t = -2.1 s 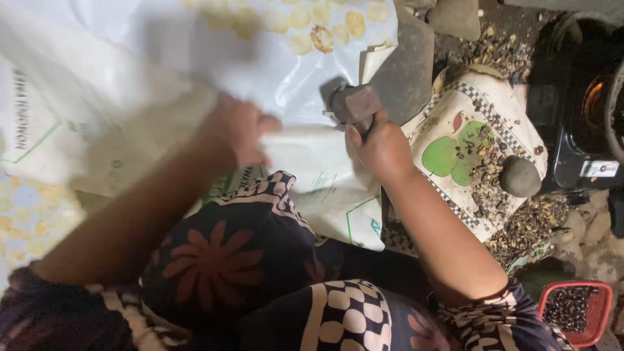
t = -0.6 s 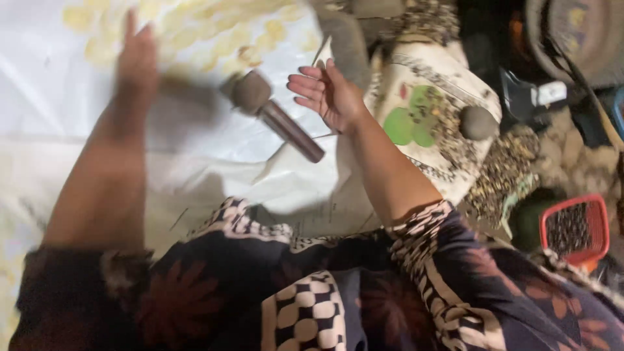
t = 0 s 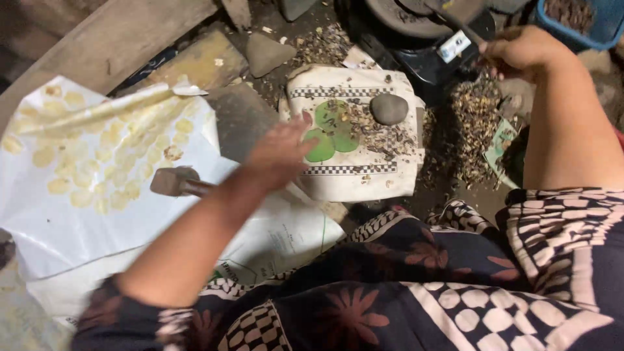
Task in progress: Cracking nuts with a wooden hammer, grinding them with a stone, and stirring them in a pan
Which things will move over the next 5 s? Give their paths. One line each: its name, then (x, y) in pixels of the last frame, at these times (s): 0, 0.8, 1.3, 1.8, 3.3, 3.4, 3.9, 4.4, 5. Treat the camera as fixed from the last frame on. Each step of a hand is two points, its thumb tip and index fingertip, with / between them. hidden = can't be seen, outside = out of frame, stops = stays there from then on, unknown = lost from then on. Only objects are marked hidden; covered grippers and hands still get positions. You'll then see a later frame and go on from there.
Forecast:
long-handled ladle: (466, 31) (498, 11) (493, 14) (487, 14) (499, 23) (490, 25) (487, 23) (479, 24) (488, 25)
left hand: (297, 167)/(317, 138) (363, 151)/(350, 121) stops
right hand: (478, 49)/(487, 50) (486, 44)/(478, 39) (485, 42)/(480, 36) (478, 43)/(472, 36) (501, 47)/(491, 36) (489, 49)/(478, 38) (480, 44)/(473, 36) (469, 47)/(474, 45) (484, 47)/(489, 43)

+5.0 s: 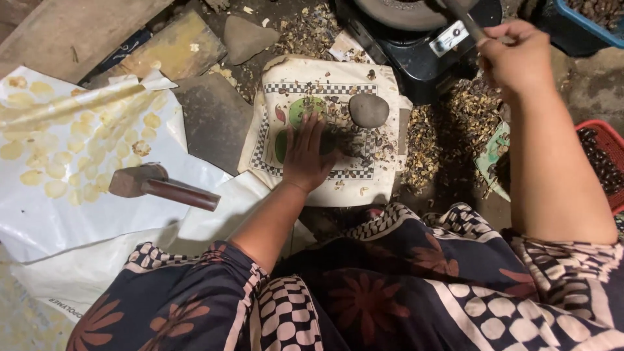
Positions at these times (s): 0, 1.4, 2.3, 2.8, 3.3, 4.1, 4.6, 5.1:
round grey stone: (369, 110) (369, 110) (369, 110) (369, 110) (369, 110) (380, 116) (360, 118) (343, 131)
long-handled ladle: (468, 21) (456, 23) (455, 26) hidden hidden (387, 79) stops
left hand: (336, 153)/(323, 119) (339, 152)/(324, 120) (366, 182)/(354, 181) (304, 96)/(307, 86) (296, 73)/(327, 71) (325, 139)/(325, 126) (330, 145)/(325, 136) (329, 151)/(330, 136)
right hand: (479, 39)/(485, 34) (467, 36)/(472, 37) (485, 42)/(487, 41) unknown

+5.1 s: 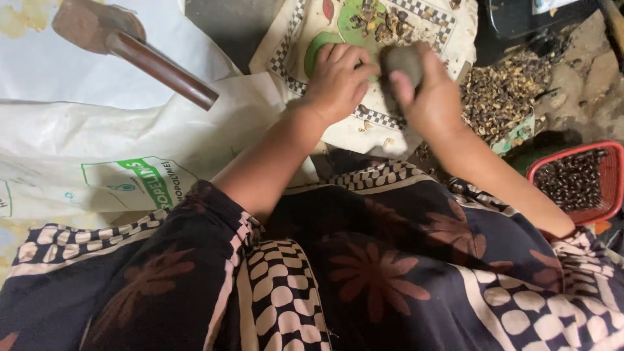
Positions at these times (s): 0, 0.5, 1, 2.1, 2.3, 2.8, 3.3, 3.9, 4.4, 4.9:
round grey stone: (403, 65) (388, 86) (392, 52) (386, 42) (383, 61) (369, 55) (373, 55) (376, 40) (376, 27) (378, 33)
handful of nuts: (363, 66) (361, 71) (355, 63) (349, 52) (348, 55) (344, 58) (349, 59) (341, 59) (337, 56) (335, 56)
left hand: (369, 85)/(379, 66) (368, 71)/(367, 60) (354, 61)/(352, 55) (351, 62)/(350, 47) (347, 60)/(348, 54) (348, 66)/(345, 43) (345, 62)/(348, 51) (340, 66)/(341, 50) (338, 62)/(338, 51) (335, 62)/(334, 55)
right hand: (395, 73)/(410, 53) (385, 89)/(397, 67) (388, 51)/(400, 33) (379, 51)/(396, 33) (378, 73)/(395, 51) (367, 68)/(376, 34) (370, 67)/(382, 42) (370, 49)/(386, 24) stops

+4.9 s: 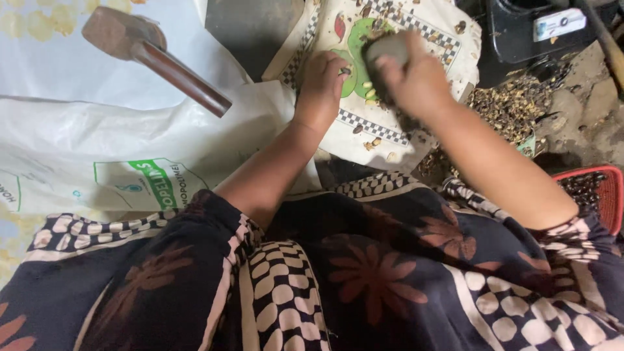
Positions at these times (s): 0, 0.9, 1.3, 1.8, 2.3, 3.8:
round grey stone: (387, 52) (353, 74) (370, 71) (364, 48) (369, 34) hidden
handful of nuts: (345, 71) (329, 76) (350, 72) (355, 81) (355, 81) hidden
left hand: (345, 77)/(345, 70) (335, 80)/(330, 70) (348, 72)/(345, 61) (347, 82)/(338, 48) (335, 79)/(336, 51) outside/(427, 12)
right hand: (379, 64)/(394, 43) (356, 85)/(362, 57) (367, 77)/(380, 63) (355, 64)/(370, 40) (394, 51)/(382, 17) (442, 82)/(436, 80)

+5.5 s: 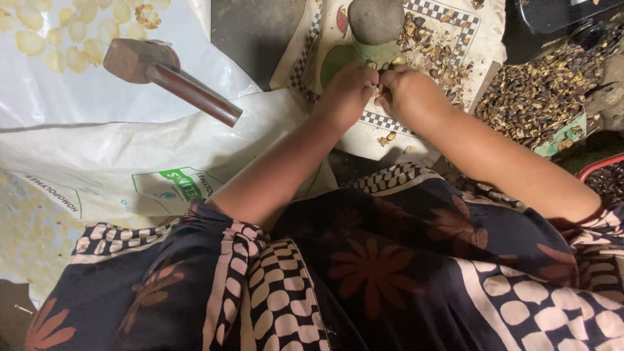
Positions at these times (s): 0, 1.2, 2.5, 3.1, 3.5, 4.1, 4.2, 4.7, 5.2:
hammer with brown wooden handle: (169, 79) (169, 79) (212, 71) (38, 8) (142, 32) (124, 38) (132, 54) (123, 74) (100, 57)
white plastic sack with green print: (161, 166) (119, 170) (111, 181) stops
handful of nuts: (376, 80) (48, 77) (136, 80) hidden hidden (120, 85) (123, 84) hidden hidden
left hand: (368, 91)/(373, 86) (31, 53)/(29, 53) (141, 82)/(126, 81) (145, 55)/(137, 53) (125, 84)/(110, 80) (120, 89)/(111, 86) (122, 88)/(116, 87) (104, 95)/(101, 95) (114, 102)/(95, 98)
right hand: (381, 98)/(386, 100) (160, 172)/(133, 141) (208, 96)/(218, 68) (39, 35)/(72, 29) (145, 56)/(166, 46) (131, 64)/(151, 56) (133, 72)/(151, 61) (130, 89)/(151, 85) (102, 79)/(116, 64)

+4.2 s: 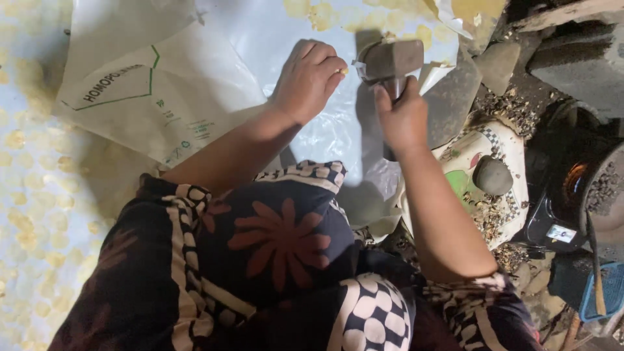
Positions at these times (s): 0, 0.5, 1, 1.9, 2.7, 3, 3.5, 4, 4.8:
hammer with brown wooden handle: (392, 73) (371, 78) (393, 68) (462, 17) (371, 45) (406, 65) (358, 50) (343, 68) (324, 33)
left hand: (342, 75)/(342, 71) (320, 63)/(320, 61) (312, 69)/(311, 58) (337, 46)/(328, 44) (319, 75)/(315, 71) (313, 67)/(308, 60) (280, 66)/(277, 55) (284, 50)/(282, 51) (267, 65)/(267, 57)
right hand: (382, 85)/(394, 88) (370, 95)/(380, 104) (375, 77)/(394, 78) (426, 19)/(419, 48) (367, 50)/(378, 57) (368, 72)/(363, 94) (343, 67)/(362, 66) (340, 75)/(359, 65) (319, 48)/(337, 51)

